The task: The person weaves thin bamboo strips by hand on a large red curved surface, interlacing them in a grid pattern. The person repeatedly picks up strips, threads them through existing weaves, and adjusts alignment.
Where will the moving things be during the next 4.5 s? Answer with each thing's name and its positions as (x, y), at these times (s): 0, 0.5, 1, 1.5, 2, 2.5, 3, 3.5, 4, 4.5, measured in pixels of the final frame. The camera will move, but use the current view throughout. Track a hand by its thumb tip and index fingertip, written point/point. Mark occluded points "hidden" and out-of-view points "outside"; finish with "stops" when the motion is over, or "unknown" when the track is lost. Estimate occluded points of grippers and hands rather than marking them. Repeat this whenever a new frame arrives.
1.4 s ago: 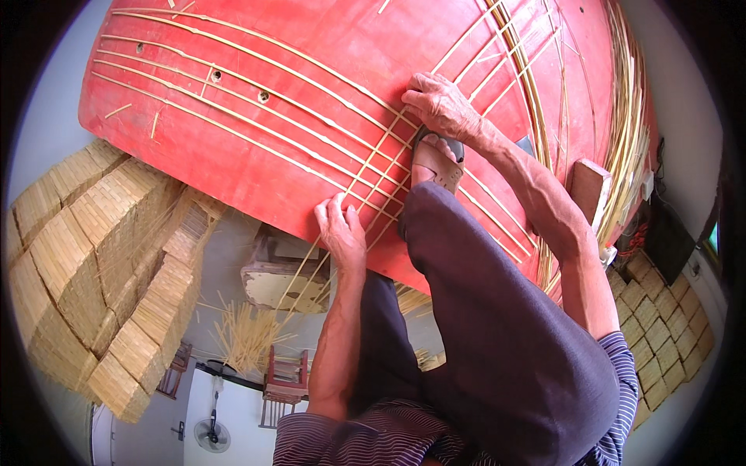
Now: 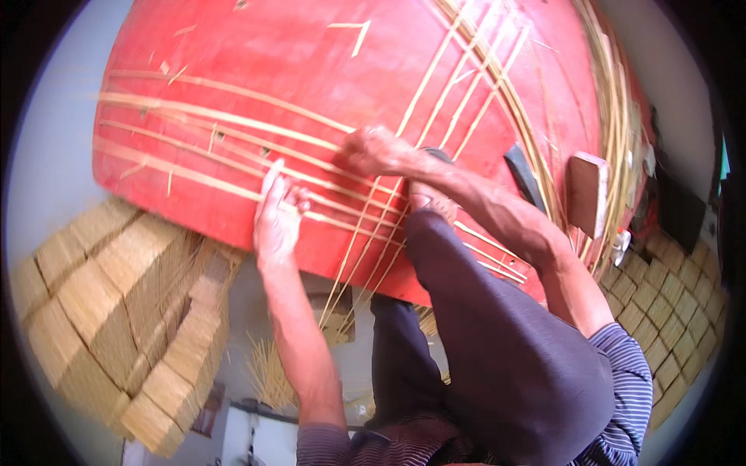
short bamboo strip: hidden hidden hidden (540, 94) (422, 60) (373, 118) (358, 106) (369, 119) (337, 118) (334, 139)
long bamboo strip: (326, 144) (362, 157) (381, 158) (361, 157) (357, 158) (356, 155) (346, 157) stops
long bamboo strip: (317, 182) (359, 189) (366, 191) (344, 192) (345, 192) (344, 189) (330, 193) stops
long bamboo strip: (311, 216) (354, 217) (361, 220) (336, 219) (341, 224) (347, 221) (332, 222) (332, 223) (316, 219) (316, 219)
left hand: (274, 183)/(283, 164) (230, 181)/(238, 135) (197, 183)/(230, 136) (190, 182)/(225, 141) (216, 168)/(241, 135) (230, 157)/(231, 142) (236, 172)/(236, 162) (248, 185)/(246, 178) (276, 230)/(276, 223) (281, 241)/(279, 235)
right hand: (354, 157)/(345, 154) (370, 151)/(361, 137) (518, 133)/(522, 135) (531, 86)/(531, 89) (420, 64)/(413, 54) (351, 133)/(367, 126) (357, 114)/(363, 112) (388, 114)/(393, 110) (362, 90)/(364, 86) (377, 70)/(379, 59)

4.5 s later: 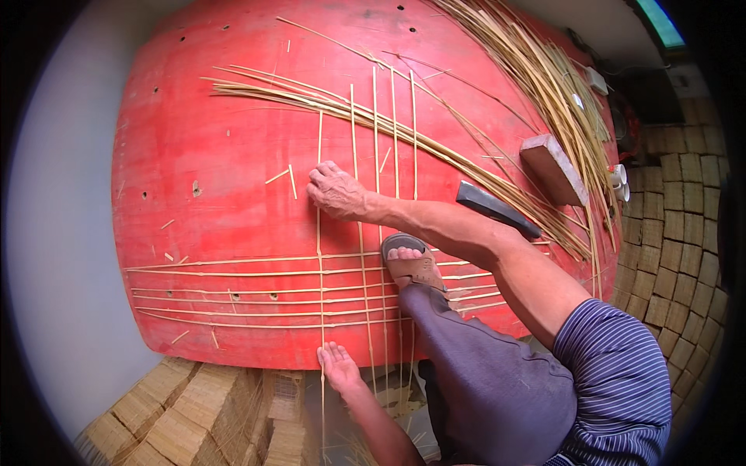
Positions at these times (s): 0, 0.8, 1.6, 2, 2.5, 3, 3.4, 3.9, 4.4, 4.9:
short bamboo strip: (319, 262) (324, 257) (325, 271) (342, 261) (340, 256) (343, 232) stops
thin dark bamboo sliver: (472, 87) (472, 87) (472, 87) (472, 87) (472, 87) (472, 87) (472, 89) (503, 31) (482, 55) (485, 91)
left hand: (321, 352)/(317, 348) (322, 349)/(319, 344) (340, 333)/(329, 325) (358, 331)/(349, 325) (353, 335)/(346, 329) (349, 334)/(338, 327) (338, 338)/(329, 331) (324, 343)/(313, 337) (326, 348)/(317, 340) (332, 349)/(322, 340)
right hand: (320, 197)/(316, 186) (324, 157)/(321, 140) (330, 241)/(333, 237) (347, 237)/(349, 234) (342, 245)/(338, 239) (425, 126)/(422, 118) (511, 109)/(510, 113) (505, 37)/(507, 36) (490, 58)/(493, 56) (517, 119)/(521, 118)

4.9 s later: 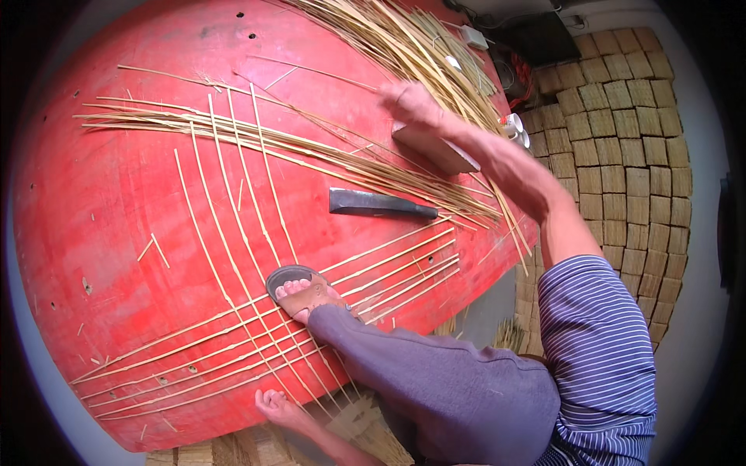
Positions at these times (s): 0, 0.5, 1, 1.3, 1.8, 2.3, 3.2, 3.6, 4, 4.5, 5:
long thin bamboo sliver: (297, 110) (348, 124) (341, 68) (302, 71) (342, 101) (365, 111) (257, 187) stops
small bundle of bamboo strips: (305, 151) (305, 151) (305, 151) (305, 151) (305, 151) (305, 151) (305, 151) (305, 151) (298, 146) (299, 143) (299, 137)
left hand: (273, 395)/(261, 389) (269, 392)/(260, 386) (272, 386)/(262, 381) (277, 381)/(268, 376) (268, 385)/(258, 379) (274, 376)/(264, 371) stops
right hand: (383, 101)/(388, 98) (369, 132)/(363, 130) (322, 53)/(320, 53) (302, 72)/(298, 73) (340, 123)/(342, 115) (361, 110)/(364, 105) (392, 157)/(392, 156) (385, 150)/(390, 147) (374, 179)/(374, 177) (384, 174)/(386, 173) (385, 153)/(394, 153)

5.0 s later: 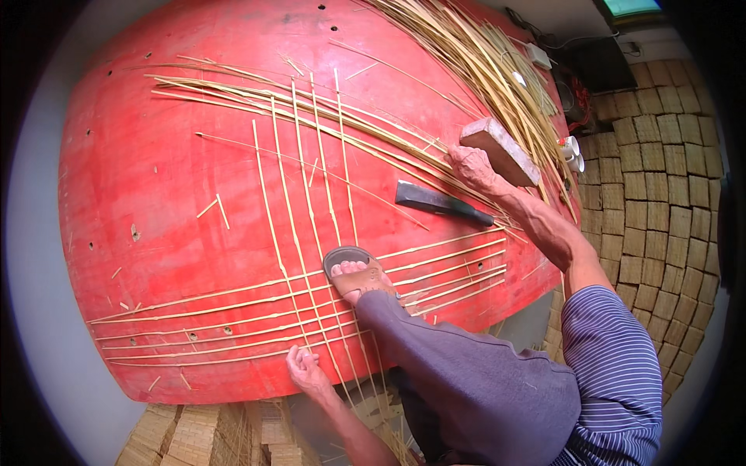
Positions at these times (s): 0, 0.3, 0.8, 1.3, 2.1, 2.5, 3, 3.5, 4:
short bamboo strip: hidden hidden hidden hidden hidden hidden hidden (546, 238) (273, 209)
small bundle of bamboo strips: (367, 130) (366, 131) (366, 130) (373, 114) (303, 131) stops
left hand: (304, 353)/(296, 346) (305, 352)/(296, 346) (305, 353)/(297, 346) (308, 353)/(300, 346) (305, 352)/(297, 345) (301, 356)/(291, 346) (309, 347)/(302, 340) (321, 337)/(310, 331) (316, 324)/(309, 320)
right hand: (446, 157)/(455, 158) (447, 159)/(458, 160) (418, 165)/(426, 163) (427, 158)/(434, 157) (416, 170)/(415, 167) (425, 159)/(425, 157) (457, 113)/(456, 116) (521, 163)/(519, 170) (301, 222)/(311, 228)

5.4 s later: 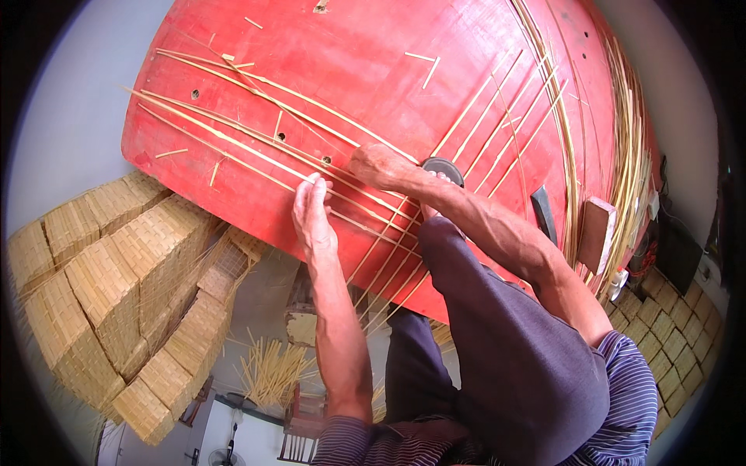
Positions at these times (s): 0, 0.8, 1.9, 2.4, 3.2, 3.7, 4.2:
short bamboo strip: (350, 146) (372, 112) (360, 175) (361, 175) (368, 176) (387, 184) (388, 183)
long bamboo strip: (361, 129) (365, 136) (389, 145) stops
long bamboo strip: (347, 175) (351, 159) (370, 180) stops
long bamboo strip: (333, 192) (350, 191) (354, 207) stops
left hand: (317, 181)/(315, 176) (330, 133)/(335, 119) (294, 246)/(296, 235) (301, 252)/(305, 241) (341, 227)/(334, 214) (362, 237)/(355, 225) (358, 235)/(354, 231)
right hand: (353, 167)/(362, 169) (382, 123)/(383, 131) (404, 110)/(410, 110) (406, 117)/(413, 107) (404, 137)/(407, 136) (420, 146)/(419, 141) (418, 146)/(418, 141)

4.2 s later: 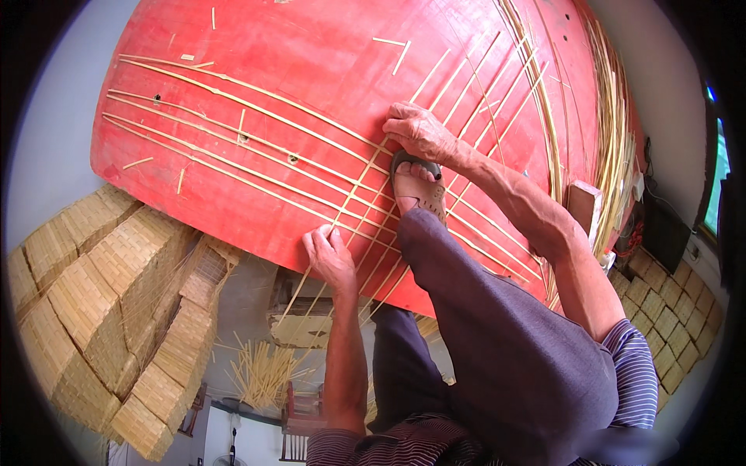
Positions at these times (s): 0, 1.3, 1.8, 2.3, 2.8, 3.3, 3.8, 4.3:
long bamboo strip: (352, 154) (352, 154) (324, 139) (313, 139) (356, 155) (368, 161) (365, 160) (372, 157)
long bamboo strip: (336, 188) (336, 188) (310, 199) (313, 179) (350, 189) (371, 191) stops
long bamboo strip: (323, 217) (323, 217) (303, 211) (309, 210) (339, 218) (354, 220) stops
long thin bamboo sliver: (486, 103) (486, 103) (486, 103) (486, 103) (486, 103) (512, 153) hidden hidden
small bundle of bamboo strips: (542, 103) (542, 103) (542, 103) (542, 103) (542, 103) (542, 103) (542, 120) (543, 105)
left hand: (334, 233)/(330, 229) (299, 226)/(288, 219) (265, 194)/(264, 191) (257, 172)/(266, 159) (186, 157)/(195, 120) (137, 161)/(155, 124) (130, 166)/(151, 125) (140, 166)/(160, 124)
right hand: (391, 136)/(391, 131) (377, 129)/(373, 120) (332, 150)/(337, 144) (325, 155)/(322, 152) (398, 138)/(401, 132) (512, 173)/(514, 173) (558, 173)/(561, 172) (562, 155)/(563, 159)

